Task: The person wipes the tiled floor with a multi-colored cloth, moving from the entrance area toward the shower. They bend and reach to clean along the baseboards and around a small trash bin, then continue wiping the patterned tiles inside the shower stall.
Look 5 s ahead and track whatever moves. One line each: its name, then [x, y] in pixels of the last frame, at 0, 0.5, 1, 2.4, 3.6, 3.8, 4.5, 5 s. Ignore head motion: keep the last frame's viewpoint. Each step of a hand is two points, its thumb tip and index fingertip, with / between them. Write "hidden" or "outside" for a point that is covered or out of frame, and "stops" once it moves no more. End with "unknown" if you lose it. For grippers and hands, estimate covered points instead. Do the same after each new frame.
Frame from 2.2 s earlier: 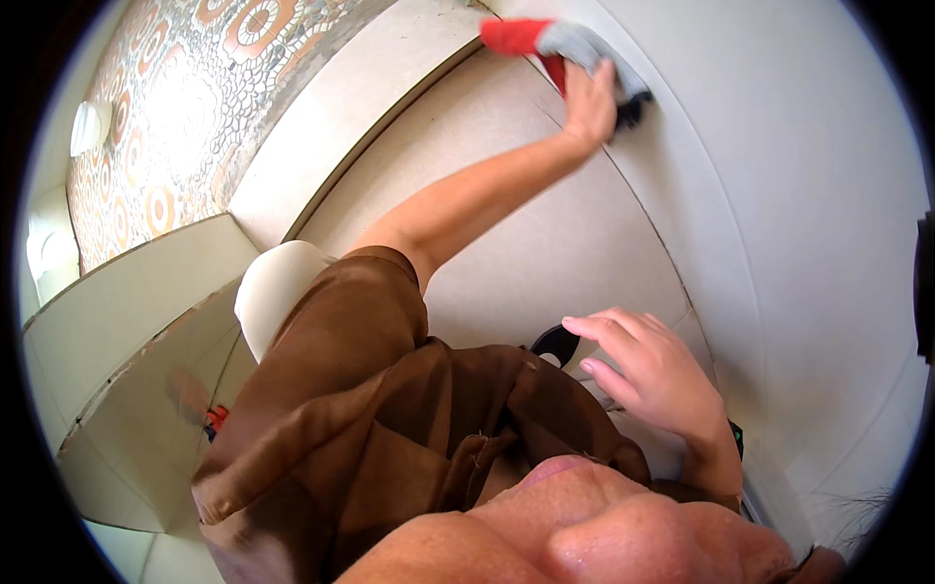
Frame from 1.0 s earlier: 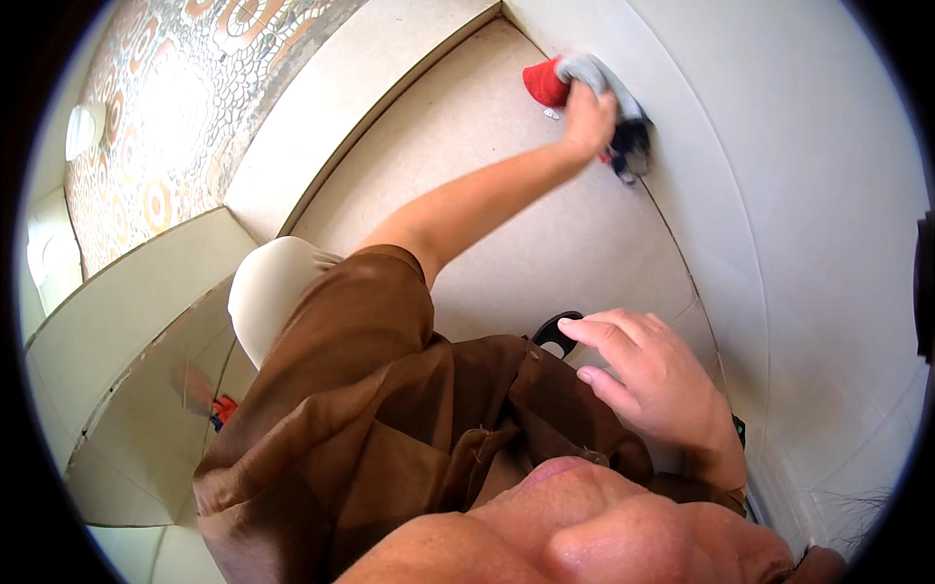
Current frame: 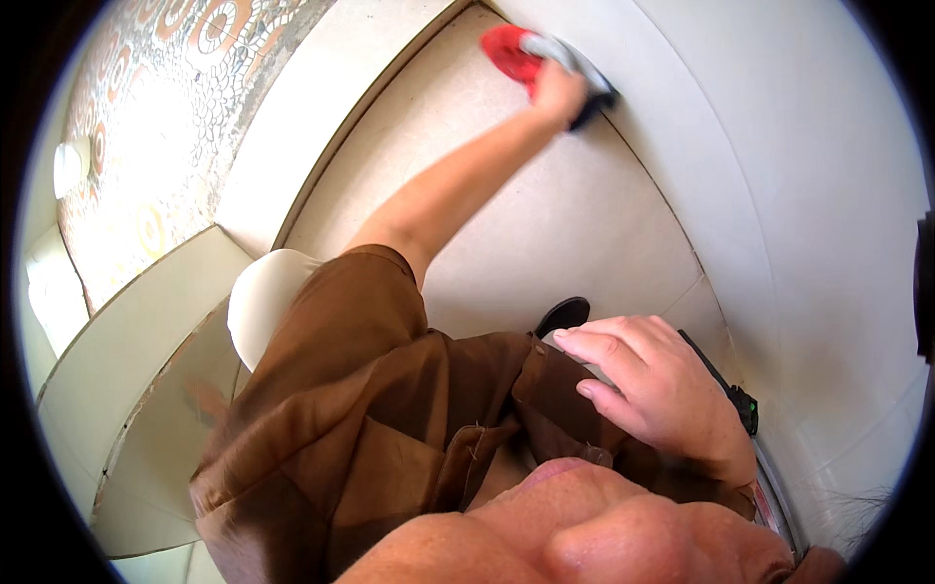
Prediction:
red, grey and blue cloth: [555, 61] [620, 138] [597, 115] [591, 117] [643, 169] [664, 181] [438, 142] [448, 107]
left hand: [580, 79]/[577, 69] [619, 115]/[615, 110] [593, 89]/[592, 87] [582, 77]/[573, 89] [645, 144]/[641, 137] [658, 171]/[670, 162] [400, 104]/[442, 99] [389, 82]/[394, 77]
right hand: [592, 383]/[576, 338] [592, 389]/[580, 345] [609, 400]/[599, 361] [619, 405]/[621, 370] [611, 403]/[611, 362] [649, 379]/[656, 321] [538, 113]/[511, 61] [555, 102]/[532, 95]

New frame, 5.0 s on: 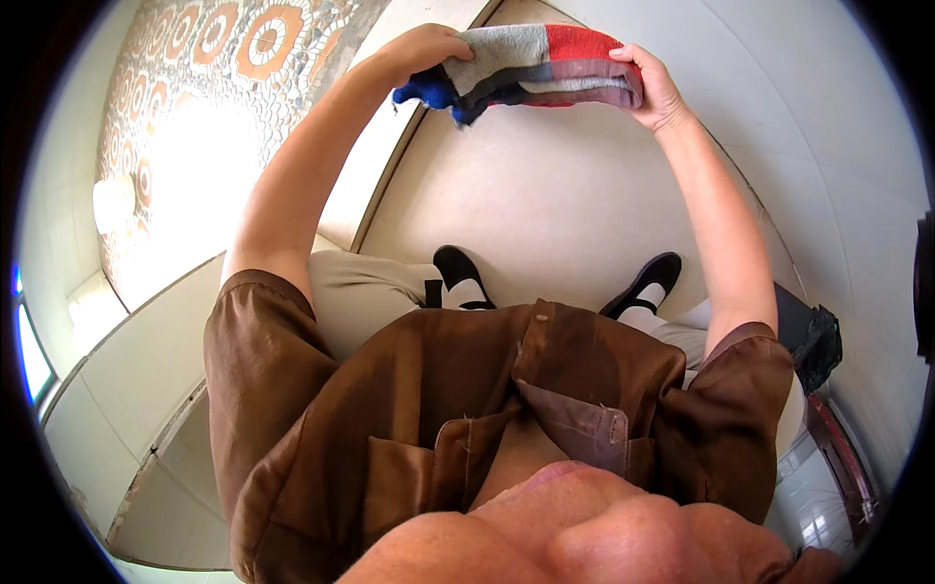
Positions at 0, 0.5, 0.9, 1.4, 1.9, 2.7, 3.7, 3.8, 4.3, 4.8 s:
red, grey and blue cloth: [523, 67] [506, 63] [688, 122] [705, 108] [679, 87] [615, 38] [580, 65] [558, 49] [675, 105] [680, 103]
left hand: [466, 53]/[465, 53] [500, 35]/[508, 53] [493, 20]/[505, 30] [476, 27]/[484, 35] [512, 23]/[514, 31] [484, 9]/[489, 15] [478, 14]/[480, 15] [471, 12]/[474, 13] [468, 6]/[473, 8] [469, 3]/[476, 8]
right hand: [612, 48]/[590, 49] [495, 75]/[525, 43] [719, 119]/[725, 124] [720, 108]/[734, 121] [691, 76]/[697, 84] [637, 19]/[639, 21] [623, 53]/[627, 51] [600, 33]/[605, 33] [707, 103]/[718, 112] [718, 114]/[727, 123]

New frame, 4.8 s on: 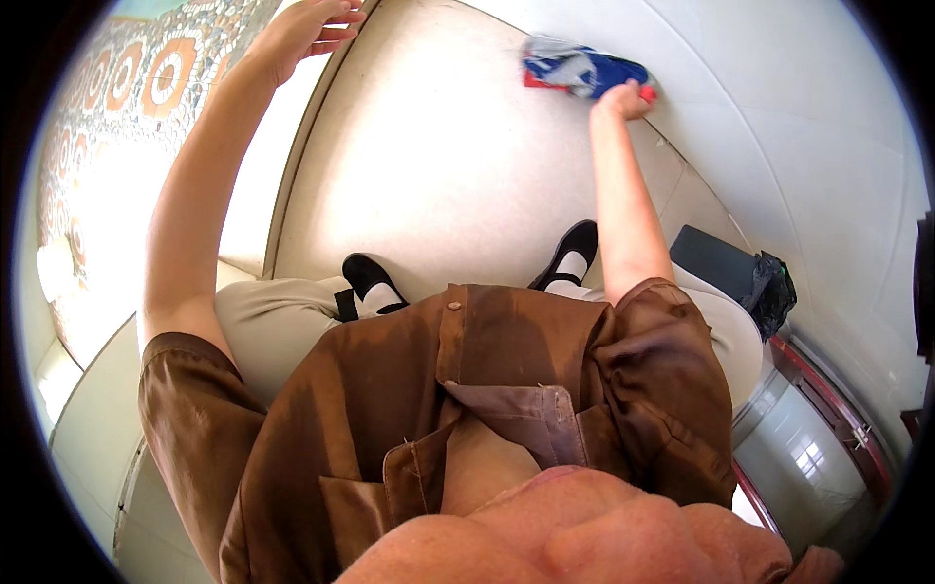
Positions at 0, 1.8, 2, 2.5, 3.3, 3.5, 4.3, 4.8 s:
red, grey and blue cloth: [584, 70] [486, 6] [596, 89] [553, 32] [627, 117] [592, 91] [499, 3] outside
left hand: [341, 5]/[353, 8] [307, 5]/[319, 10] [313, 6]/[325, 10] [327, 7]/[338, 11] [309, 13]/[319, 18] [293, 28]/[302, 33] [296, 126]/[287, 97] [291, 133]/[289, 79]
right hand: [626, 76]/[638, 83] [487, 16]/[474, 4] [608, 99]/[601, 91] [582, 42]/[553, 21] [639, 123]/[633, 116] [600, 90]/[590, 83] [523, 7]/outside outside

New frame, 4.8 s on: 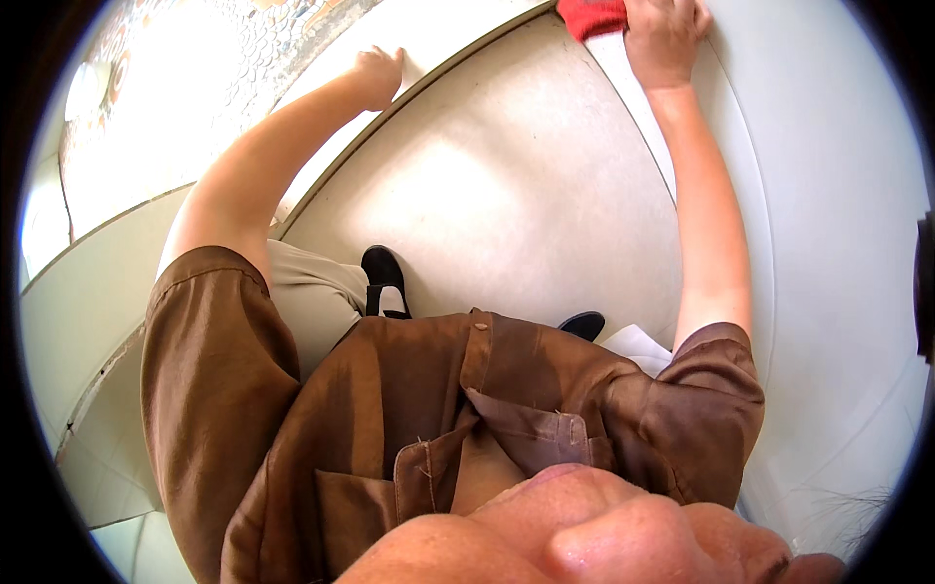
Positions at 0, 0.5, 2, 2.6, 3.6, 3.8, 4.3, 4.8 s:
red, grey and blue cloth: [596, 15] [584, 91] [630, 177] [607, 126] [610, 126] [604, 130] stops
right hand: outside [600, 107]/[595, 86] [645, 192]/[645, 179] [641, 115]/[631, 111] [658, 119]/[644, 109] [647, 119]/[635, 107] [639, 125]/[631, 120] [652, 135]/[639, 139]

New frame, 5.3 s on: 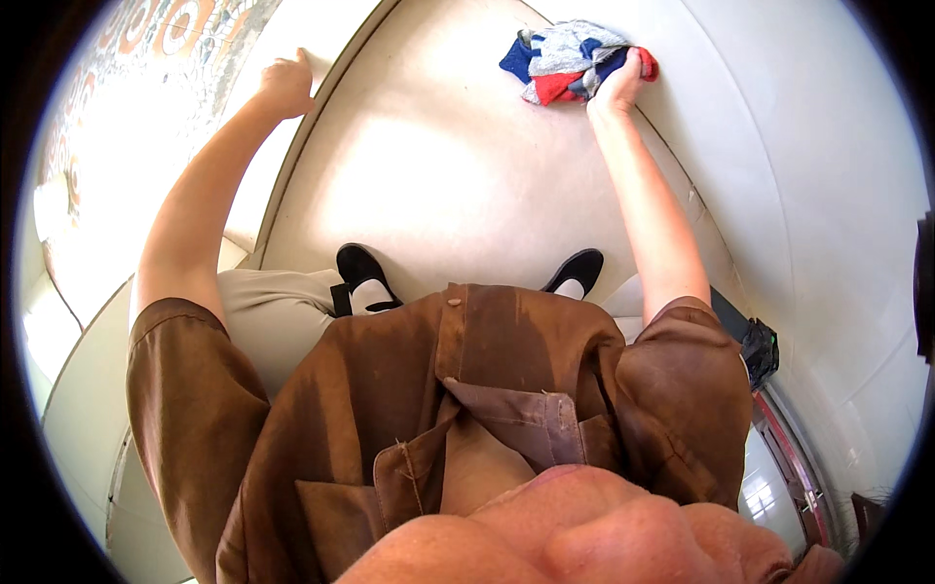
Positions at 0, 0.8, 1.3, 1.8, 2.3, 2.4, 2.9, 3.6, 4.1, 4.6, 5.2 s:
red, grey and blue cloth: [573, 61] [593, 84] [598, 89] [606, 96] [630, 108] [632, 95] [618, 100] [643, 139] [587, 59] [545, 47] [545, 46]
left hand: [301, 101]/[296, 47] [305, 97]/[302, 43] [308, 93]/[304, 41] [313, 90]/[306, 42] [310, 84]/[306, 42] [304, 85]/[301, 45] [319, 75]/[324, 35] [303, 81]/[310, 43] [300, 111]/[289, 66] [301, 105]/[294, 60] [295, 105]/[294, 57]
right hand: [637, 50]/[623, 43] [664, 88]/[649, 85] [654, 85]/[648, 87] [670, 93]/[662, 97] [698, 106]/[688, 102] [703, 97]/[688, 96] [694, 105]/[679, 103] [673, 135]/[666, 139] [591, 23]/[586, 35] [588, 31]/[579, 38] [611, 22]/[597, 27]

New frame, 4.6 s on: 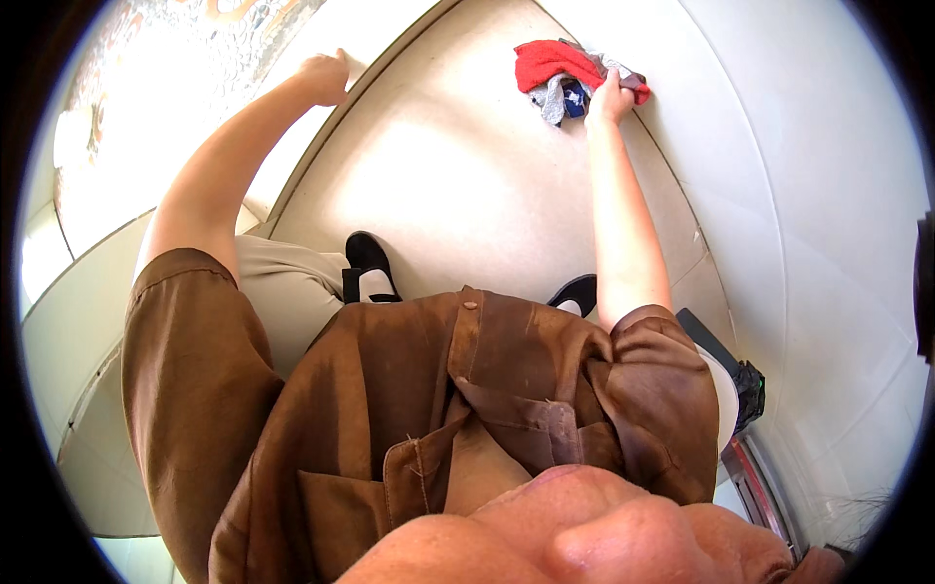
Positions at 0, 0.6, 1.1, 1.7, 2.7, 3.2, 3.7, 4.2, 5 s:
red, grey and blue cloth: [573, 76] [573, 74] [570, 71] [567, 72] [580, 78] [555, 9] [559, 30] [573, 116] [418, 167]
right hand: [615, 66]/[605, 72] [638, 59]/[624, 63] [630, 53]/[623, 56] [628, 54]/[612, 54] [643, 73]/[628, 74] outside [574, 50]/[576, 35] [531, 151]/[559, 138] [448, 146]/[413, 131]

